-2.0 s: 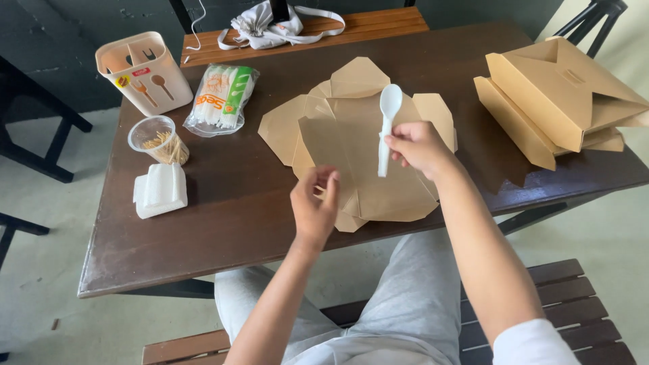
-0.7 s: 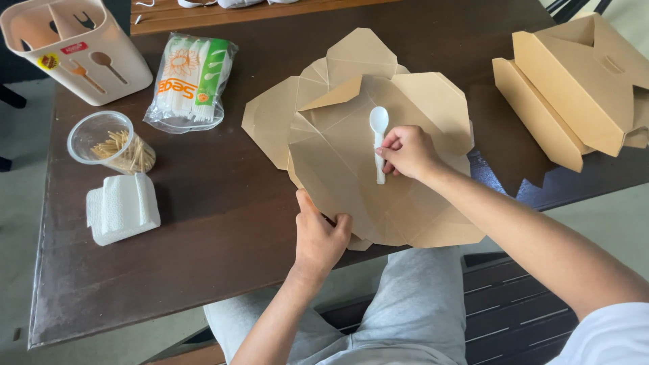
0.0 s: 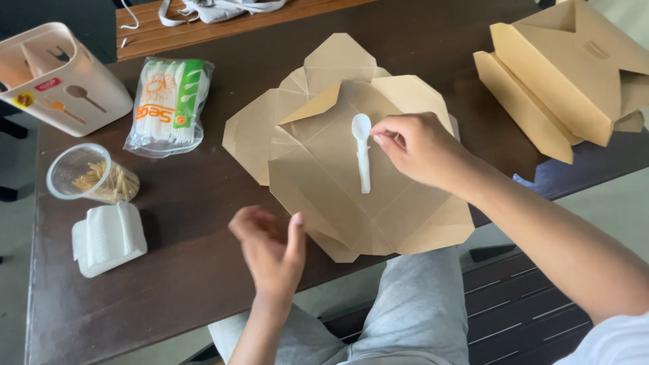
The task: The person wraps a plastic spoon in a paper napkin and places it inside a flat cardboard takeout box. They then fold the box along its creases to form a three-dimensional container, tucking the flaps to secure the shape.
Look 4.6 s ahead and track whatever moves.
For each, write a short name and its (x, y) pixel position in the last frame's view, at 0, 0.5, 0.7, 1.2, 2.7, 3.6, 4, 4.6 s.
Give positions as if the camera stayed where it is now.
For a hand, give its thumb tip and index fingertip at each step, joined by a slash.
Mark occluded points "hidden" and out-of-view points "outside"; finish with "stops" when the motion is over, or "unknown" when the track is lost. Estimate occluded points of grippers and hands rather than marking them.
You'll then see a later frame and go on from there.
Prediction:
brown cardboard takeout box: (367, 172) (381, 162) (376, 166) (364, 171) (353, 169) (346, 160) stops
left hand: (298, 216)/(257, 209) (340, 218)/(265, 163) (345, 222)/(287, 159) (335, 214)/(293, 151) (326, 255)/(267, 187) (315, 228)/(294, 202) (312, 221)/(295, 192) (311, 222)/(291, 193)
right hand: (383, 141)/(376, 139) (496, 224)/(475, 230) (513, 161)/(504, 142) (438, 159)/(446, 149) (438, 180)/(451, 152) (410, 206)/(423, 210) (403, 203)/(417, 200) (401, 198)/(415, 203)

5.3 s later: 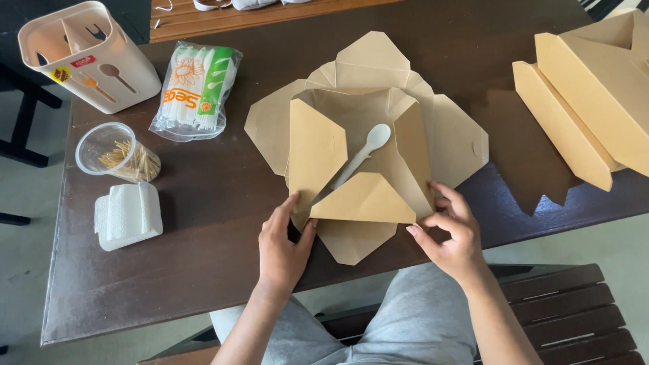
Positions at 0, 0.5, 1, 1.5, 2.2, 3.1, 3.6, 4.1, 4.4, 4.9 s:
brown cardboard takeout box: (359, 162) (366, 156) (362, 159) (359, 183) (357, 184) (352, 186) stops
left hand: (315, 220)/(295, 190) (309, 219)/(309, 193) (305, 223)/(312, 217) (272, 191)/(276, 198) (288, 153)/(262, 167) (281, 153)/(259, 169) (274, 152)/(257, 169) (271, 152)/(256, 168) stops
right hand: (410, 222)/(420, 225) (418, 214)/(439, 185) (418, 222)/(417, 224) (351, 277)/(363, 277) (397, 230)/(402, 239) (418, 167)/(414, 155) (411, 232)/(423, 158) (440, 200)/(436, 182) (452, 203)/(432, 197) (435, 227)/(425, 208)

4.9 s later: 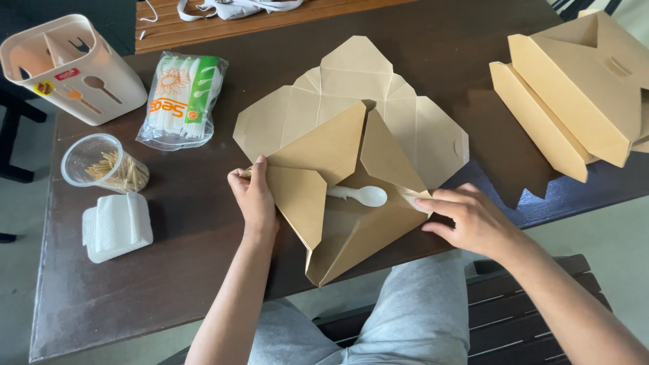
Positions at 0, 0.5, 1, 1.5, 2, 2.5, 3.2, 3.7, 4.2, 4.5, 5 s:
brown cardboard takeout box: (343, 193) (340, 192) (340, 192) (337, 199) (334, 197) (332, 193) (330, 194) (331, 190) (328, 189) (337, 204) (334, 219)
left hand: (259, 160)/(246, 175) (258, 160)/(247, 175) (268, 160)/(239, 158) (308, 217)/(297, 183) (311, 225)/(296, 178) (299, 289)/(294, 195) (300, 217)/(277, 177) (298, 202)/(279, 175) (296, 196)/(270, 158) (302, 211)/(286, 173) (318, 240)/(282, 170)
right hand: (425, 226)/(414, 207) (430, 206)/(426, 205) (426, 202)/(427, 208) (407, 222)/(419, 212) (405, 211)/(414, 214) (409, 193)/(420, 199) (405, 169)/(411, 173) (406, 161)/(411, 163) (400, 164)/(405, 167) (402, 158)/(404, 162) (395, 157)/(393, 160)

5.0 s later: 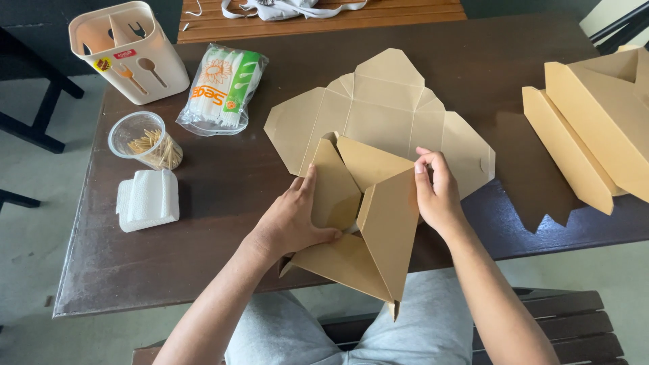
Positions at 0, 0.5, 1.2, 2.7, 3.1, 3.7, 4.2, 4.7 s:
brown cardboard takeout box: (355, 218) (353, 218) (361, 221) (364, 226) stops
left hand: (339, 235)/(311, 165) (323, 218)/(303, 159) (363, 241)/(336, 179) (363, 183)/(356, 181) (364, 191)/(358, 185) (368, 192)/(357, 187) (360, 186)/(353, 191) (357, 188)/(345, 191)
right hand: (421, 165)/(418, 168) (422, 166)/(419, 168) (400, 172)/(396, 166) (380, 183)/(378, 184) (374, 180)/(376, 184) (374, 210)/(394, 177) (364, 204)/(380, 181) (351, 226)/(375, 182)

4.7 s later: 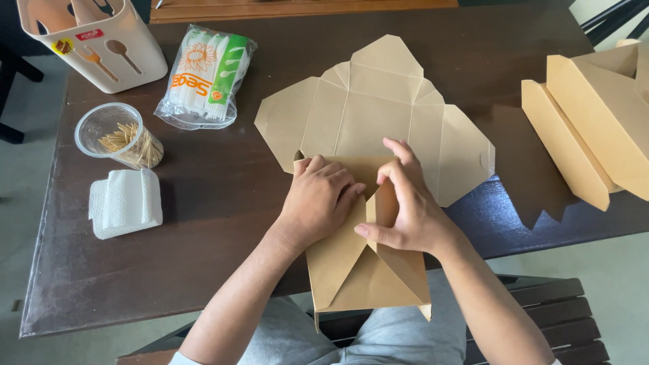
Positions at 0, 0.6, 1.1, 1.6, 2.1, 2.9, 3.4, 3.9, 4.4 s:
left hand: (359, 189)/(346, 191) (357, 183)/(351, 193) (352, 179)/(347, 193) (362, 181)/(353, 193) (372, 183)/(363, 188) (379, 190)/(371, 188) (363, 220)/(357, 205) (356, 211)/(352, 187) (364, 208)/(357, 185)
right hand: (355, 231)/(381, 184) (374, 261)/(380, 192) (368, 251)/(384, 212) (384, 226)/(383, 232) (390, 214)/(386, 227) (385, 213)/(385, 225) (385, 206)/(387, 223) (385, 206)/(385, 222) (378, 213)/(376, 226)

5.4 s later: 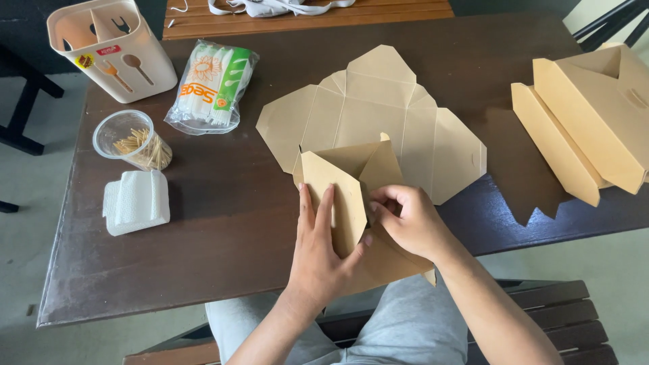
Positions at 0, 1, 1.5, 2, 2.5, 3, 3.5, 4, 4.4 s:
left hand: (369, 235)/(329, 185) (361, 234)/(325, 180) (366, 240)/(331, 179) (367, 234)/(344, 181) (358, 232)/(348, 185) (363, 237)/(351, 193) (362, 238)/(352, 197) (365, 239)/(354, 200) (365, 237)/(345, 195)
right hand: (371, 205)/(362, 207) (376, 207)/(382, 208) (401, 189)/(406, 172) (374, 195)/(362, 190) (375, 197)/(372, 190) (373, 195)/(373, 191) (377, 201)/(376, 193) (373, 198)/(377, 194) (371, 200)/(375, 195)

